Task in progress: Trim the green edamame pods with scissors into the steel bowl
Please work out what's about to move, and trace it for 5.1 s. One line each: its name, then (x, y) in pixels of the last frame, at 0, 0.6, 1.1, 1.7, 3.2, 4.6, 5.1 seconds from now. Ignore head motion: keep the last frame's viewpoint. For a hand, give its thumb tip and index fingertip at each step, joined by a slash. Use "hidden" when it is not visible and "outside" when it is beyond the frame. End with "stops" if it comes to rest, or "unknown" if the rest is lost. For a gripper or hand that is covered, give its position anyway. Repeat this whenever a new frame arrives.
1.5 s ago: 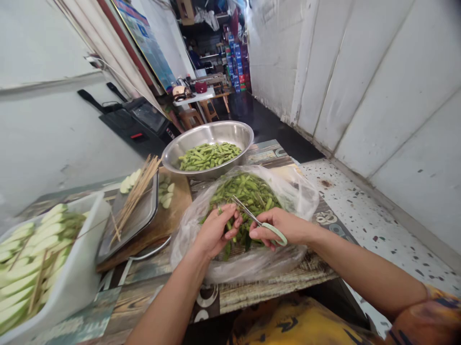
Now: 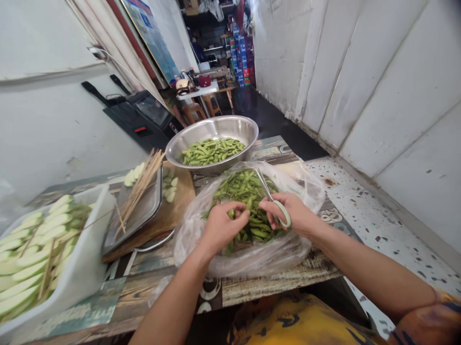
scissors with pale green handles: (272, 200) (263, 219) (264, 218) (263, 219) (269, 205) (262, 218) (260, 217)
handful of green edamame pods: (232, 214) (236, 218) (235, 217) (226, 204) (232, 212) stops
left hand: (248, 212)/(247, 211) (242, 211)/(242, 210) (242, 212)/(242, 214) (240, 206)/(232, 202) (248, 212)/(247, 212) (239, 201)/(236, 209) (241, 203)/(235, 208)
right hand: (257, 204)/(261, 210) (251, 232)/(263, 235) (253, 230)/(270, 234) (252, 229)/(265, 237) (256, 213)/(267, 223) (248, 227)/(260, 232) (248, 227)/(265, 233)

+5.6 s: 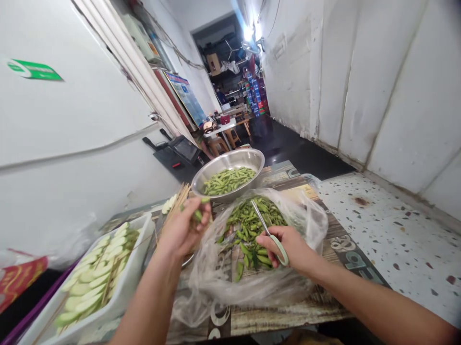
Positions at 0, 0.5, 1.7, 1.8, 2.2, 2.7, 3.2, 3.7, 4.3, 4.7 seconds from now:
scissors with pale green handles: (268, 233) (269, 228) (270, 249) (270, 250) (264, 254) (264, 252) (269, 232) stops
clear plastic bag of edamame: (256, 244) (256, 244) (260, 230) (264, 230) (264, 227) (263, 231) (258, 236) (263, 234) (263, 223) (260, 225)
left hand: (204, 197)/(204, 203) (218, 164)/(217, 165) (230, 264)/(225, 245) (231, 263)/(225, 243) (234, 238)/(238, 218) (246, 198)/(245, 198) outside (201, 334)/(209, 295) (217, 226)/(220, 225) (233, 221)/(238, 217)

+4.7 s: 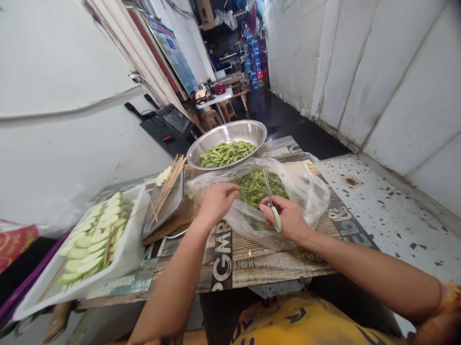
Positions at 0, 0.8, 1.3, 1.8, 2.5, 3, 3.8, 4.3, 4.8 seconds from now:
scissors with pale green handles: (272, 203) (273, 198) (276, 194) (275, 194) (281, 191) (285, 189) (273, 193) (270, 201) (269, 201)
clear plastic bag of edamame: (261, 197) (254, 199) (256, 197) (256, 198) (255, 203) stops
left hand: (234, 193)/(238, 190) (233, 189)/(233, 182) (240, 190)/(241, 179) (244, 187)/(246, 183) (244, 206)/(248, 193) (251, 195)/(250, 185) (239, 179)/(237, 178) (249, 186)/(247, 184) (248, 186)/(249, 184)
right hand: (261, 208)/(261, 210) (264, 200)/(265, 205) (265, 196)/(267, 203) (264, 196)/(266, 202) (270, 190)/(270, 197) (272, 188)/(272, 194) (260, 199)/(266, 203) (258, 206)/(266, 215) (259, 205)/(266, 215)

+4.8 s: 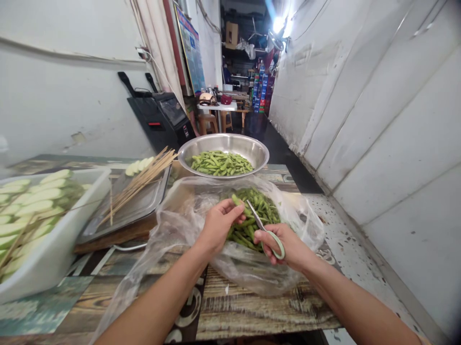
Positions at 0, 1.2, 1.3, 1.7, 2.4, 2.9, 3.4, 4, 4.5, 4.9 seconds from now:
scissors with pale green handles: (264, 229) (276, 214) (279, 211) (275, 218) (267, 227) (266, 228) (269, 221) (271, 219) (265, 231) (266, 229)
handful of green edamame pods: (238, 202) (233, 209) (241, 218) (232, 205) (233, 213) (230, 207) (224, 204) (237, 217) (235, 216) (228, 209)
left hand: (246, 207)/(245, 204) (240, 215)/(244, 213) (247, 219)/(251, 216) (246, 204)/(245, 207) (251, 214)/(248, 219) (246, 206)/(242, 209) (231, 204)/(233, 204) (250, 219)/(250, 217) (251, 219)/(245, 220) (248, 211)/(244, 214)
right hand: (253, 232)/(256, 244) (264, 215)/(266, 226) (266, 211)/(268, 221) (261, 223)/(265, 229) (253, 235)/(269, 245) (252, 236)/(264, 246) (257, 227)/(266, 237) (260, 225)/(265, 234) (254, 241)/(258, 246) (252, 235)/(265, 247)

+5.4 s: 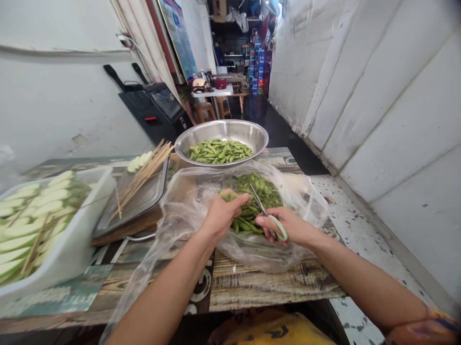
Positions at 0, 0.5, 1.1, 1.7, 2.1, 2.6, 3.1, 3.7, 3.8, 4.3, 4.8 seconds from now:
scissors with pale green handles: (267, 214) (275, 200) (268, 216) (267, 216) (266, 212) (269, 212) (275, 200) (271, 210) (269, 211) (267, 215) (267, 214)
handful of green edamame pods: (230, 196) (233, 206) (236, 202) (239, 205) (230, 195) (232, 196) (245, 209) (234, 200) (231, 198) (233, 200) (227, 195)
left hand: (251, 194)/(240, 204) (242, 198)/(241, 198) (248, 199)/(248, 197) (251, 203)/(250, 205) (247, 196)/(241, 192) (250, 197)/(247, 194) (255, 210)/(258, 205) (248, 200)/(249, 195) (246, 196)/(245, 192) (251, 197)/(247, 198) (247, 192)/(242, 197)
right hand: (253, 219)/(266, 231) (263, 203)/(266, 212) (256, 226)/(262, 228) (256, 226)/(273, 233) (256, 215)/(259, 228) (256, 216)/(268, 227) (264, 204)/(266, 212) (258, 217)/(263, 222) (258, 219)/(260, 222) (255, 223)/(262, 229) (255, 219)/(265, 230)

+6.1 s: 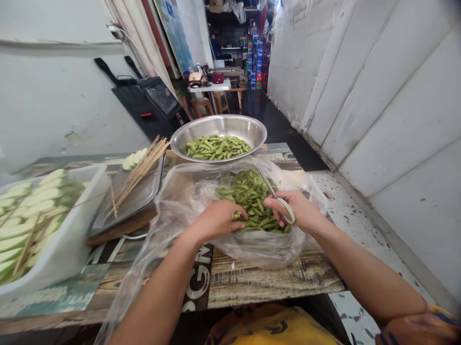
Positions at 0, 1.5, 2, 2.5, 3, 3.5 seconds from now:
scissors with pale green handles: (276, 196) (269, 207) (267, 209) (271, 201) (266, 211) (266, 212)
handful of green edamame pods: (237, 217) (229, 198) (237, 202) (238, 210) (219, 206) (217, 220)
left hand: (246, 226)/(249, 221) (241, 191)/(235, 194) (247, 196)/(241, 196) (250, 218)/(246, 214) (230, 212)/(229, 209) (216, 234)/(215, 226)
right hand: (260, 203)/(274, 212) (256, 214)/(267, 223) (253, 216)/(269, 228) (258, 207)/(268, 217) (254, 219)/(261, 225) (256, 224)/(262, 229)

